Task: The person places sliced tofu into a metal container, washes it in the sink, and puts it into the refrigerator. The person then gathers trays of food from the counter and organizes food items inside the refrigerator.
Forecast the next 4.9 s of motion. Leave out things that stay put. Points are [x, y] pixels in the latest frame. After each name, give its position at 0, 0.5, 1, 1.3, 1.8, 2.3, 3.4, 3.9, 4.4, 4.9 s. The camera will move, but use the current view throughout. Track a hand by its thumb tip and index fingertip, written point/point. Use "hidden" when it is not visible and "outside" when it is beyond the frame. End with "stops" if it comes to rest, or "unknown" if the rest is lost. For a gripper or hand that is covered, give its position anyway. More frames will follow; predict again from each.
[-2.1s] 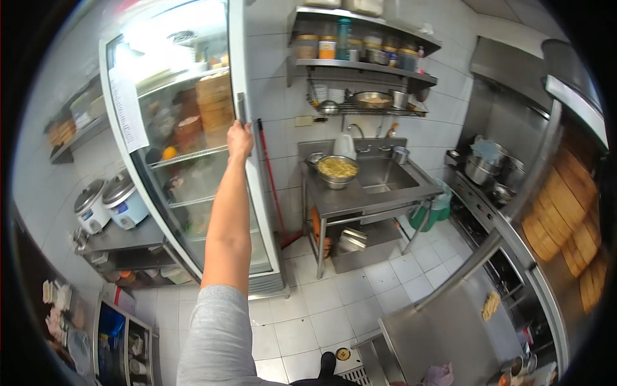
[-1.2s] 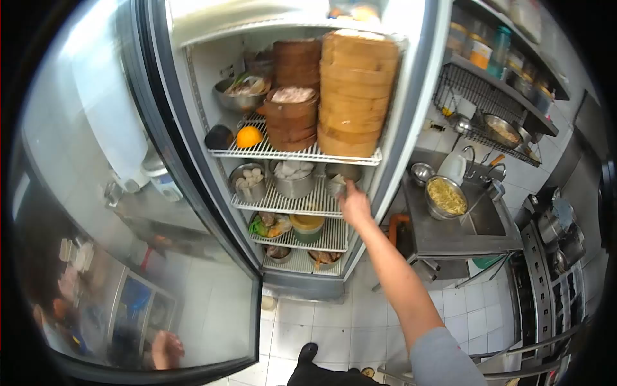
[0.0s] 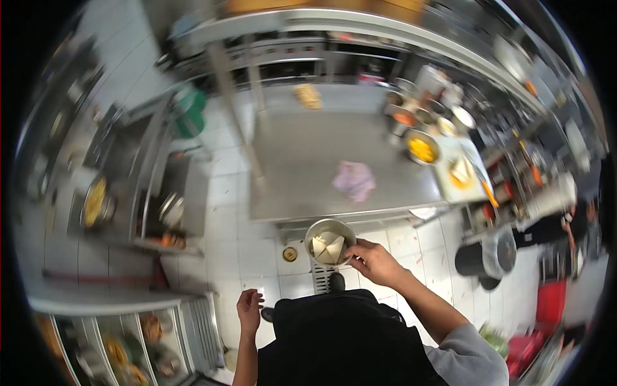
metal tofu container: [330, 242] [413, 180] [418, 170] [418, 170] [418, 170] [418, 170] [418, 170] [417, 172] [416, 179] [421, 180]
bunch of tofu slices: [460, 173] [460, 173] [460, 173] [459, 171] [453, 176] [456, 171] [420, 169] [403, 177] [404, 185] [409, 185]
small bunch of tofu slices: [465, 165] [465, 165] [469, 164] [469, 167] [471, 171] [480, 166] [466, 160] [466, 170] [463, 168] [456, 170]
left hand: [256, 294]/[257, 292] [365, 203]/[365, 196] [456, 177]/[463, 155] [461, 176]/[464, 155] [457, 178]/[462, 167] [462, 171]/[460, 161] [430, 172]/[426, 156] [408, 179]/[403, 184] [408, 189]/[405, 191] [412, 189]/[410, 191]
right hand: [351, 261]/[349, 255] [422, 197]/[425, 188] [466, 169]/[474, 161] [460, 169]/[463, 162] [470, 166]/[469, 165] [477, 162]/[475, 161] [462, 163]/[461, 156] [466, 177]/[463, 162] [463, 171]/[463, 169] [456, 178]/[456, 164]

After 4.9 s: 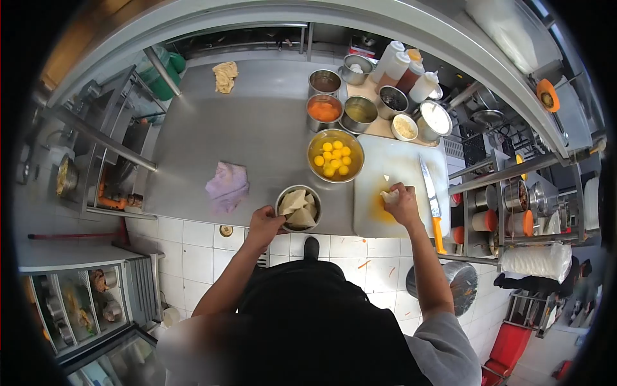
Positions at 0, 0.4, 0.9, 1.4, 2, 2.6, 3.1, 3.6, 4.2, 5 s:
metal tofu container: [298, 208] [317, 207] [302, 210] [161, 237] [103, 204] [72, 175] [78, 137] [82, 112] [85, 112] [77, 117]
bunch of tofu slices: [296, 206] [314, 204] [302, 207] [176, 231] [115, 205] [81, 176] [86, 140] [88, 116] [90, 115] hidden
small bunch of tofu slices: [389, 196] [388, 200] [361, 194] [171, 240] [108, 207] [76, 176] [81, 138] [85, 112] hidden hidden
left hand: [284, 217]/[278, 220] [301, 217]/[298, 216] [286, 219]/[279, 221] [159, 247]/[156, 250] [105, 216]/[103, 218] [73, 184]/[73, 186] [78, 147]/[78, 149] [82, 119]/[83, 121] [85, 118]/[85, 120] [79, 116]/[76, 121]
right hand: [386, 206]/[394, 187] [387, 208]/[395, 191] [357, 209]/[361, 184] [170, 239]/[164, 222] [101, 211]/[100, 201] [82, 152]/[85, 149] [79, 114]/[77, 108] [80, 109]/[82, 109] [75, 108]/[76, 108] [79, 120]/[80, 119]

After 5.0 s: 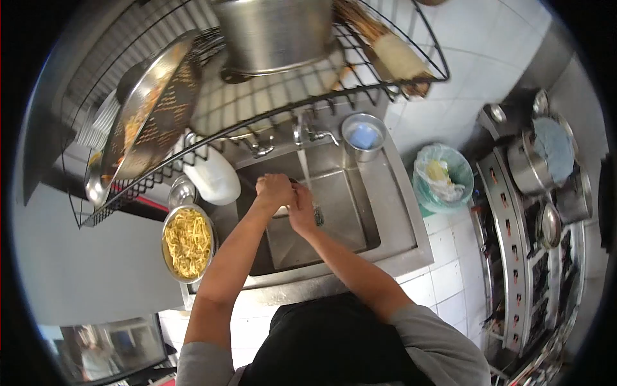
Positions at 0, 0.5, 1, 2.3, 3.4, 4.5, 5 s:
metal tofu container: [284, 198] [269, 193] [313, 200] [295, 212] [134, 355] [98, 272] [98, 272]
bunch of tofu slices: hidden hidden hidden [290, 213] [130, 359] hidden hidden
small bunch of tofu slices: hidden hidden hidden [297, 213] [131, 359] hidden hidden
left hand: [291, 202]/[280, 189] [292, 194]/[283, 177] [302, 200]/[301, 201] [278, 221]/[278, 224] [128, 364]/[132, 368] [94, 284]/[93, 276] [149, 367]/[152, 366]
right hand: [287, 195]/[292, 184] [280, 194]/[284, 184] [312, 184]/[313, 179] [325, 156]/[324, 154] [286, 259]/[298, 256] [218, 359]/[224, 353] [219, 365]/[221, 361]

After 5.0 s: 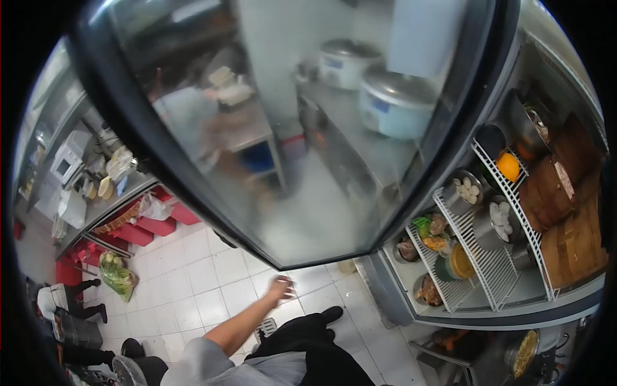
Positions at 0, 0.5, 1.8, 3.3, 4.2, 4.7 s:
glass refrigerator door: [299, 125] [372, 114] [410, 238] stops
white tray of yellow rolls: hidden [220, 75] [220, 75] [227, 82] [245, 106] [245, 106]
metal container of pink meat: hidden [242, 80] [242, 80] [242, 80] [250, 68] [281, 77]
left hand: [293, 283]/[288, 278] [253, 259]/[252, 241] [235, 82]/[244, 90] [227, 90]/[223, 94] [209, 107]/[212, 118] [210, 114]/[207, 118]
right hand: outside/[375, 385] [315, 307]/[324, 299] [315, 210]/[322, 216] [256, 75]/[256, 71] [256, 69]/[258, 69] [286, 80]/[287, 79]

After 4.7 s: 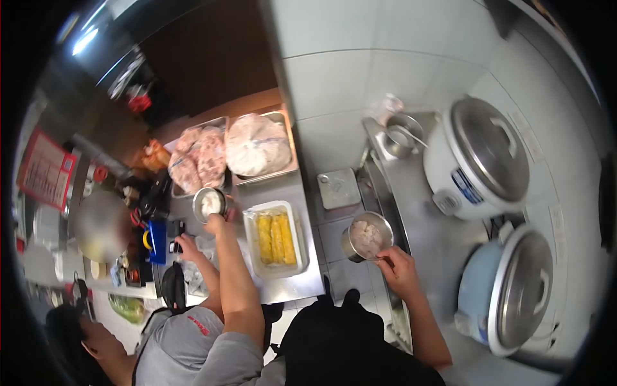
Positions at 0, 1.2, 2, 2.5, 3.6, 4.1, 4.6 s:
metal container of pink meat: [368, 236] outside outside outside hidden hidden hidden
small metal container of white food: [209, 204] outside outside outside outside outside outside
metal container of red meat: [222, 207] outside outside outside outside outside outside
left hand: [213, 211]/[209, 211] outside outside outside outside outside outside
right hand: [380, 261]/[381, 256] outside outside outside unknown

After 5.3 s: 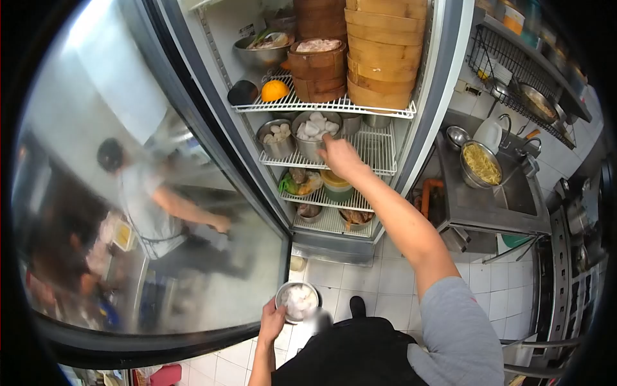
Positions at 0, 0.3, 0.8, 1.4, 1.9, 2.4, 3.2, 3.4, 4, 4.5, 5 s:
small metal container of white food: [298, 302] [317, 254] [373, 179] [367, 146] [363, 134] [356, 131] stops
metal container of red meat: [314, 305] [335, 264] [368, 205] [365, 171] [367, 161] [360, 153] [355, 153] stops
left hand: [284, 310]/[289, 299] [299, 261]/[308, 251] [363, 162]/[354, 168] [354, 132]/[348, 127] [350, 112]/[350, 109] [330, 115]/[333, 111] [330, 104]/[334, 104] [332, 101]/[338, 102] [336, 99]/[342, 101] [335, 102]/[340, 103] [333, 92]/[341, 98]
right hand: [319, 152]/[327, 138] [353, 279]/[345, 224] [363, 213]/[390, 172] [355, 175]/[392, 145] [356, 165]/[392, 137] [353, 153]/[385, 122] [359, 141]/[372, 127] [357, 139]/[372, 123] [357, 136]/[370, 124] [357, 139]/[368, 117] [361, 135]/[366, 121]

